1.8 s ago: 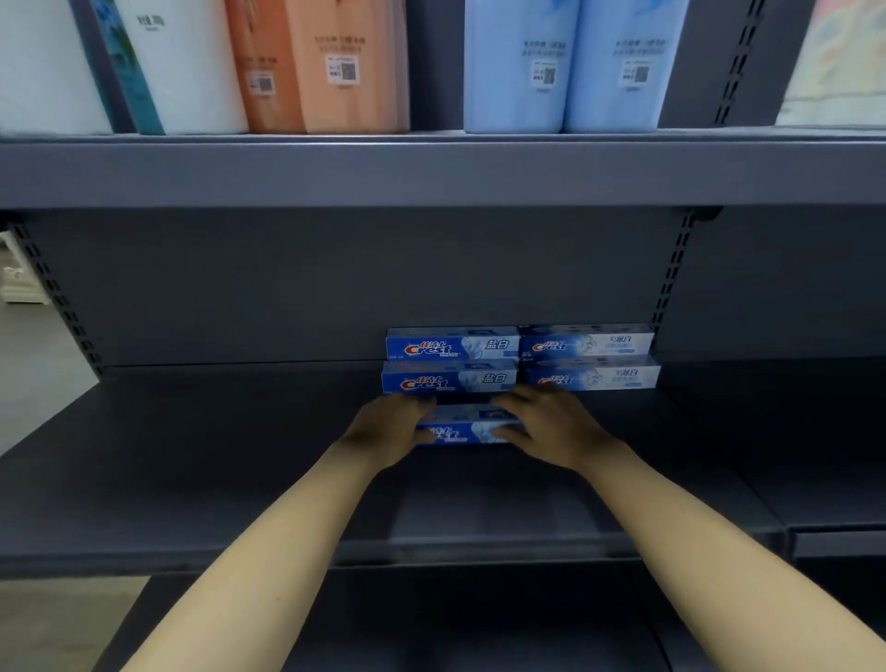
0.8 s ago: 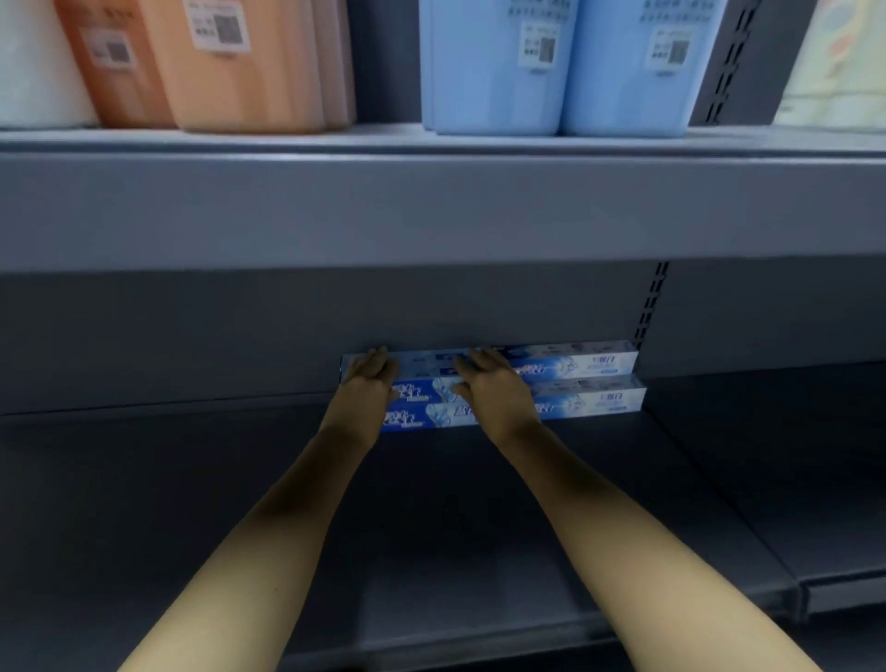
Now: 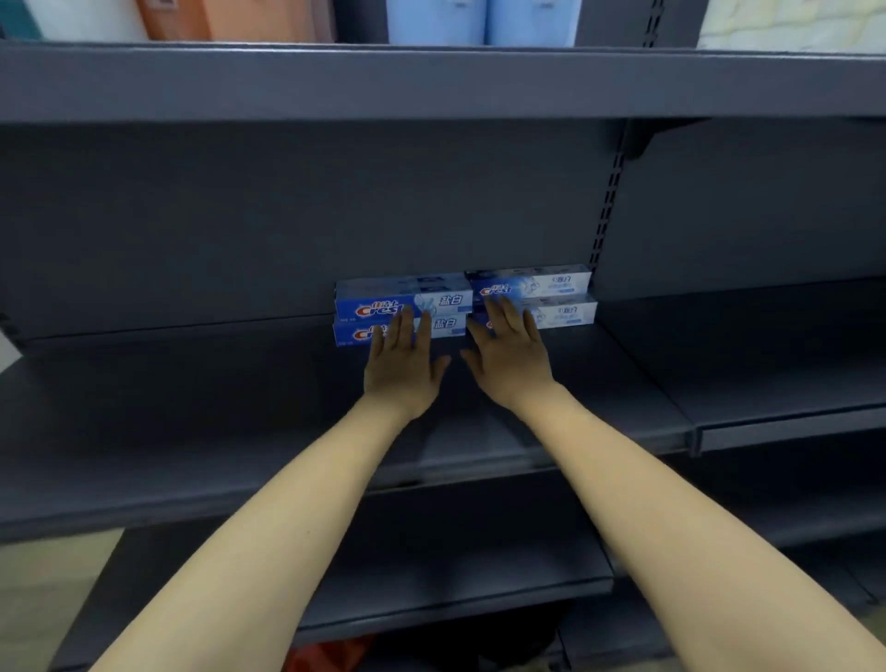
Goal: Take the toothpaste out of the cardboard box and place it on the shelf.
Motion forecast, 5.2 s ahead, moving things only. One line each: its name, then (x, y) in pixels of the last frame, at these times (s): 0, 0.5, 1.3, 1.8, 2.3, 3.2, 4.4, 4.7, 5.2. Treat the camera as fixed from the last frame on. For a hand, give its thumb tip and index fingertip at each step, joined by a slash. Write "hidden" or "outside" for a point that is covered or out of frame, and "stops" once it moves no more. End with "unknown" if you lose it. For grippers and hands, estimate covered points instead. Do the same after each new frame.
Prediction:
blue Crest toothpaste box: hidden hidden hidden outside outside outside (549, 659) (513, 556) (474, 420)
white and blue Crest toothpaste box: hidden hidden hidden outside outside outside (585, 585) (574, 483) (542, 380)
left hand: (445, 351)/(424, 305) (559, 532)/(525, 467) outside outside outside outside outside/(450, 603) (428, 552)/(432, 470) (418, 431)/(418, 364)
right hand: (463, 343)/(470, 309) (563, 516)/(557, 469) outside outside outside outside (607, 600)/(565, 561) (591, 498)/(550, 464) (553, 378)/(526, 347)

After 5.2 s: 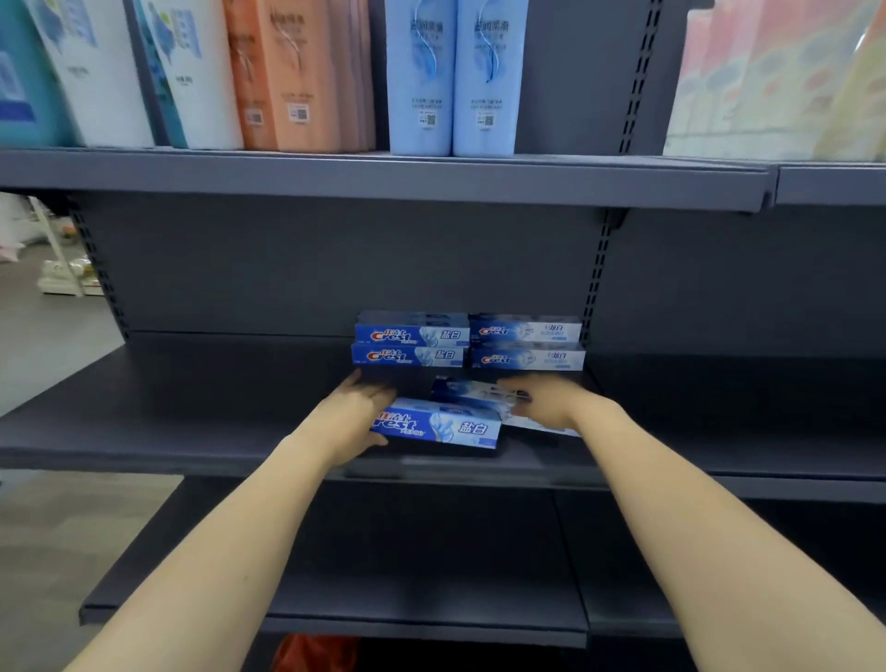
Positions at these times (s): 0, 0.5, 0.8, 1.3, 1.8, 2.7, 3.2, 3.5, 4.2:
blue Crest toothpaste box: (432, 424) (432, 421) (431, 425) (410, 408) (389, 392) (403, 363) stops
white and blue Crest toothpaste box: (507, 406) (502, 407) (503, 407) (532, 402) (535, 399) (535, 399) (535, 399) (529, 396) (537, 350)
left hand: (391, 430)/(401, 377) (407, 436)/(401, 391) (401, 423)/(400, 392) (383, 406)/(376, 374) (375, 390)/(374, 361) (384, 360)/(384, 329) (376, 389)/(382, 355) (459, 371)/(466, 340) (494, 382)/(504, 354)
right hand: (512, 403)/(497, 376) (502, 403)/(490, 379) (508, 402)/(496, 380) (476, 384)/(469, 361) (431, 394)/(417, 369) (438, 368)/(432, 340) (440, 372)/(434, 333) (482, 378)/(477, 342) (552, 353)/(541, 330)

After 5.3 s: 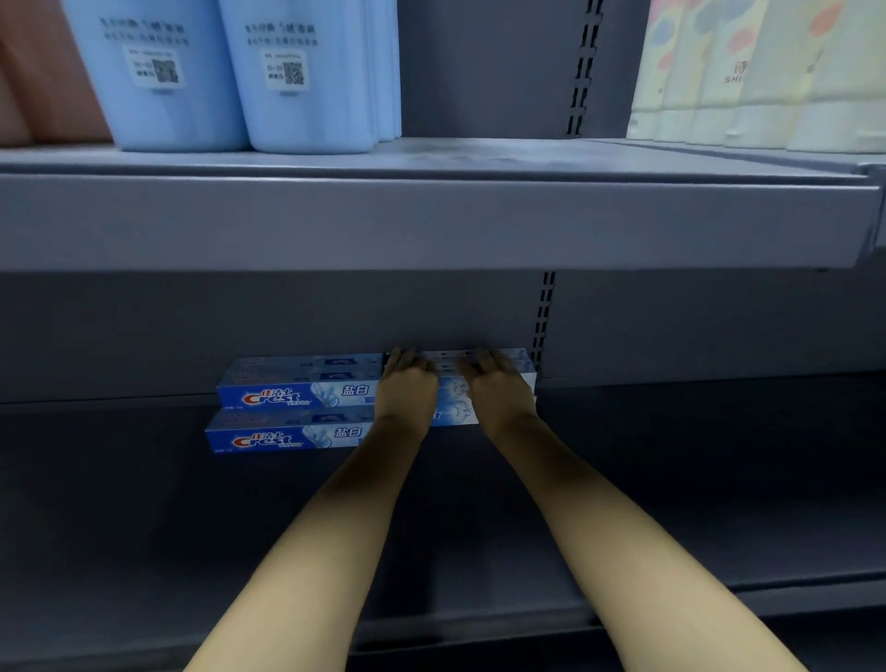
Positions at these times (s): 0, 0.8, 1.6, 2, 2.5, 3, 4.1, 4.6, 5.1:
left hand: (424, 377)/(426, 346) (415, 582)/(384, 526) outside outside outside outside outside outside outside
right hand: (476, 389)/(463, 350) (457, 533)/(469, 473) outside outside outside outside outside outside outside

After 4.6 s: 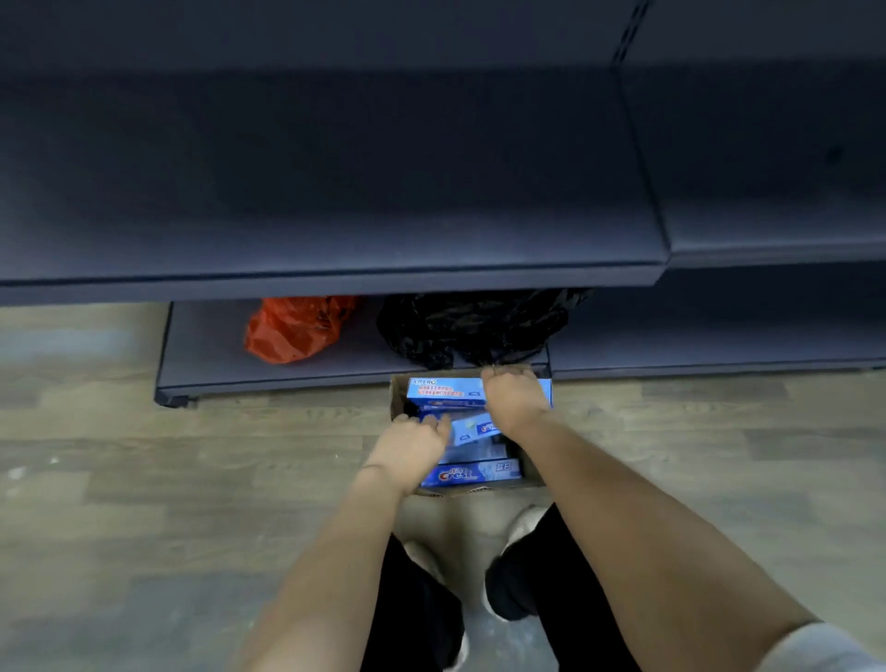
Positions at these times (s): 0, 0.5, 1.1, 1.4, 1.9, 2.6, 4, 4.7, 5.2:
blue Crest toothpaste box: (446, 432) (354, 350) hidden hidden hidden hidden hidden outside outside
blue Crest toothpaste box: (478, 392) (560, 306) hidden hidden hidden hidden hidden hidden hidden
left hand: (423, 440)/(442, 402) (269, 466)/(310, 354) unknown
right hand: (501, 397)/(490, 372) (627, 434)/(587, 340) unknown

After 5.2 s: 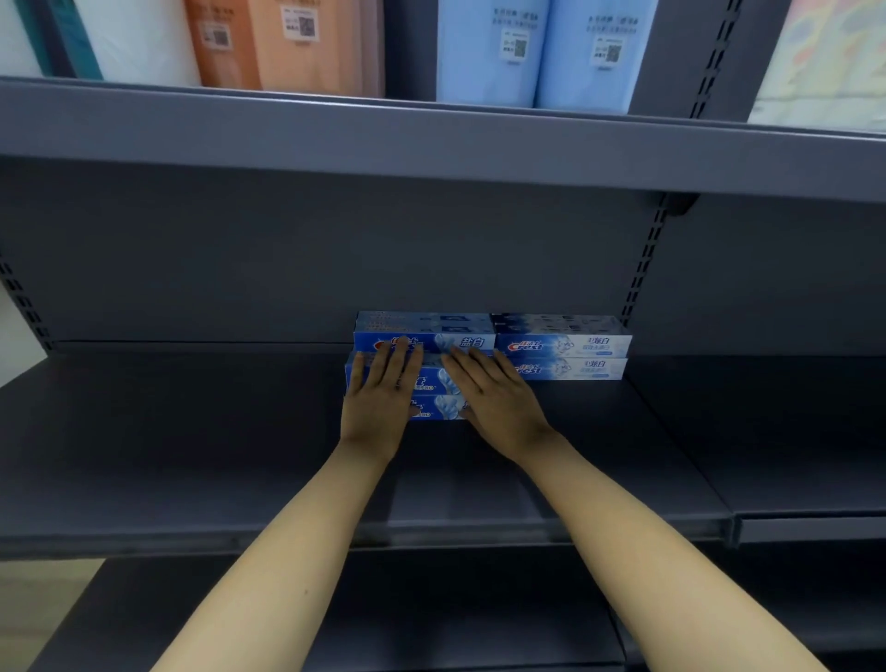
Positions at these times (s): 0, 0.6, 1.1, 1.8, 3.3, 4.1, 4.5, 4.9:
blue Crest toothpaste box: (426, 377) (425, 360) stops
left hand: (418, 395)/(412, 334) (414, 383)/(411, 321) (417, 386)/(412, 316) (465, 415)/(456, 358) outside outside outside outside
right hand: (470, 430)/(455, 364) (446, 379)/(443, 332) (439, 380)/(445, 321) (469, 422)/(503, 370) outside outside outside outside

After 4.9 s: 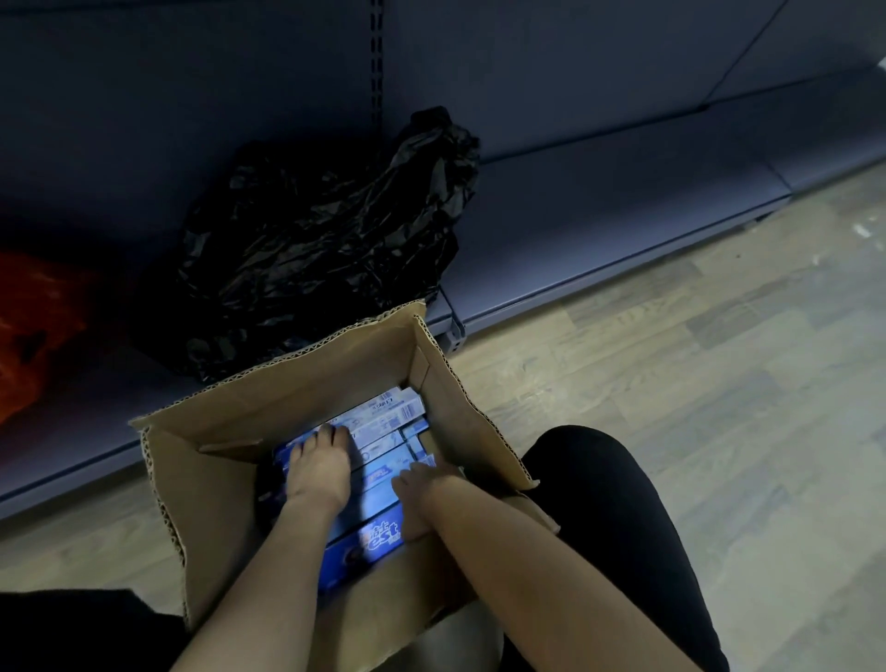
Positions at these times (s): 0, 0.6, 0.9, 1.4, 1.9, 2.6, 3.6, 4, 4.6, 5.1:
white and blue Crest toothpaste box: (353, 430) (352, 432) (343, 430) (205, 216) hidden hidden hidden hidden hidden hidden
blue Crest toothpaste box: (392, 531) (392, 521) (385, 504) (441, 393) hidden hidden hidden hidden hidden hidden
left hand: (336, 465)/(341, 418) (321, 461)/(331, 415) (311, 462)/(319, 414) (133, 299)/(82, 200) unknown
right hand: (403, 518)/(398, 475) (409, 518)/(397, 474) (402, 477)/(390, 468) (519, 341)/(425, 281) unknown

